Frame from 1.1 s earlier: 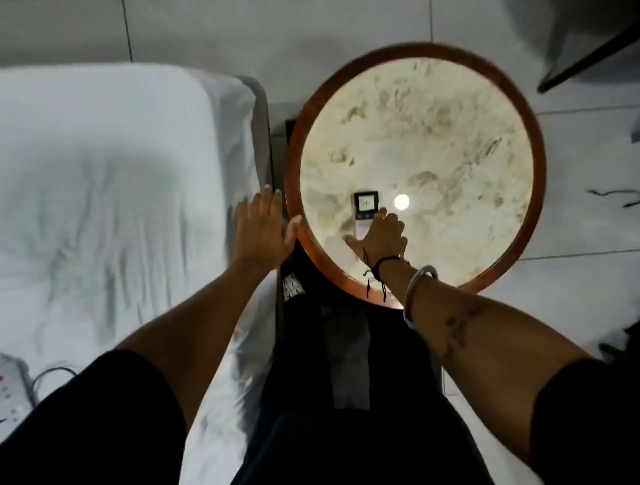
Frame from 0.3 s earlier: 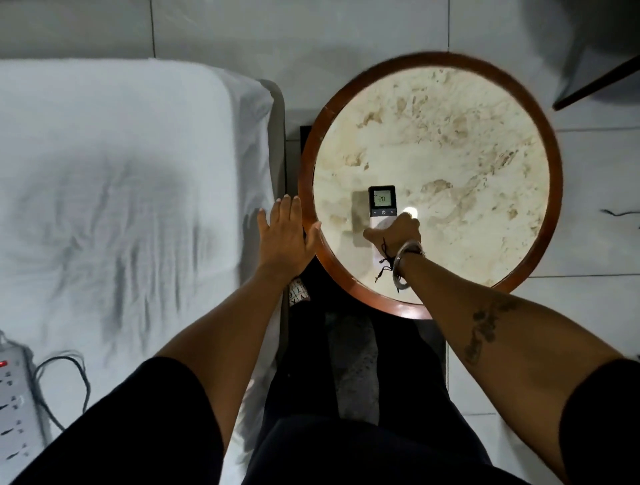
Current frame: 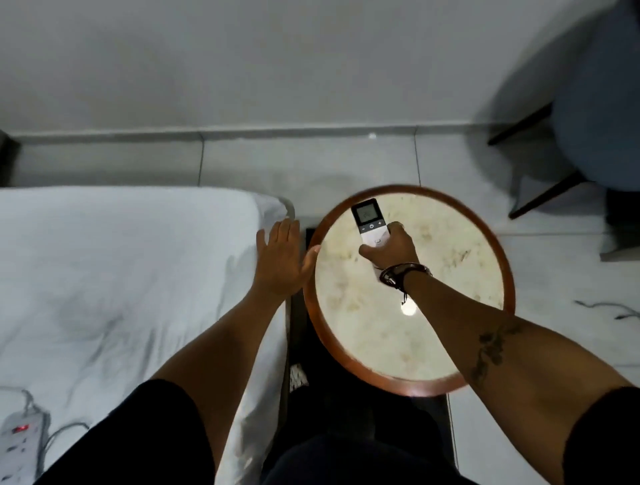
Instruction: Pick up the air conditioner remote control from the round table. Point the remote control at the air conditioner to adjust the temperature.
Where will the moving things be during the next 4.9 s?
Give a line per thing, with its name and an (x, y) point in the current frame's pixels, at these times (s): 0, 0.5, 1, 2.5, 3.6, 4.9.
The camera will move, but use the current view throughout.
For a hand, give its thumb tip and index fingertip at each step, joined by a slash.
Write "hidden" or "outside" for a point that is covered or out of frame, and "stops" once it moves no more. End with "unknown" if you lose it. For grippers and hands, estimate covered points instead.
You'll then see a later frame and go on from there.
white and black air conditioner remote: (375, 236) outside hidden hidden hidden hidden
left hand: (315, 243)/(294, 222) outside unknown
right hand: (362, 247)/(380, 240) outside unknown

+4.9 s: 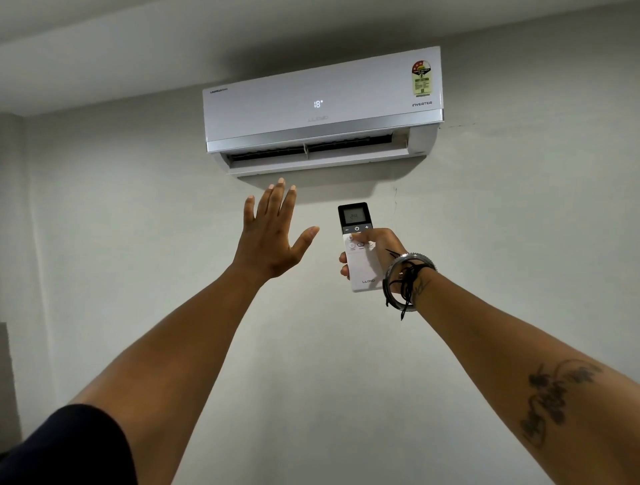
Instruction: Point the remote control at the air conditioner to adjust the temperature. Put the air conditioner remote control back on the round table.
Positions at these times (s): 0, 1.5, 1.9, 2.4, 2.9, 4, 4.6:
white and black air conditioner remote: (360, 247) (351, 239) (355, 245) (369, 293) (422, 477) outside outside
left hand: (311, 227)/(290, 190) (311, 224)/(291, 187) (316, 231)/(295, 195) (331, 287)/(311, 254) (373, 462)/(351, 421) outside outside
right hand: (354, 243)/(350, 249) (333, 238)/(336, 239) (334, 239)/(340, 245) (352, 293)/(375, 279) (406, 470)/(431, 463) outside outside

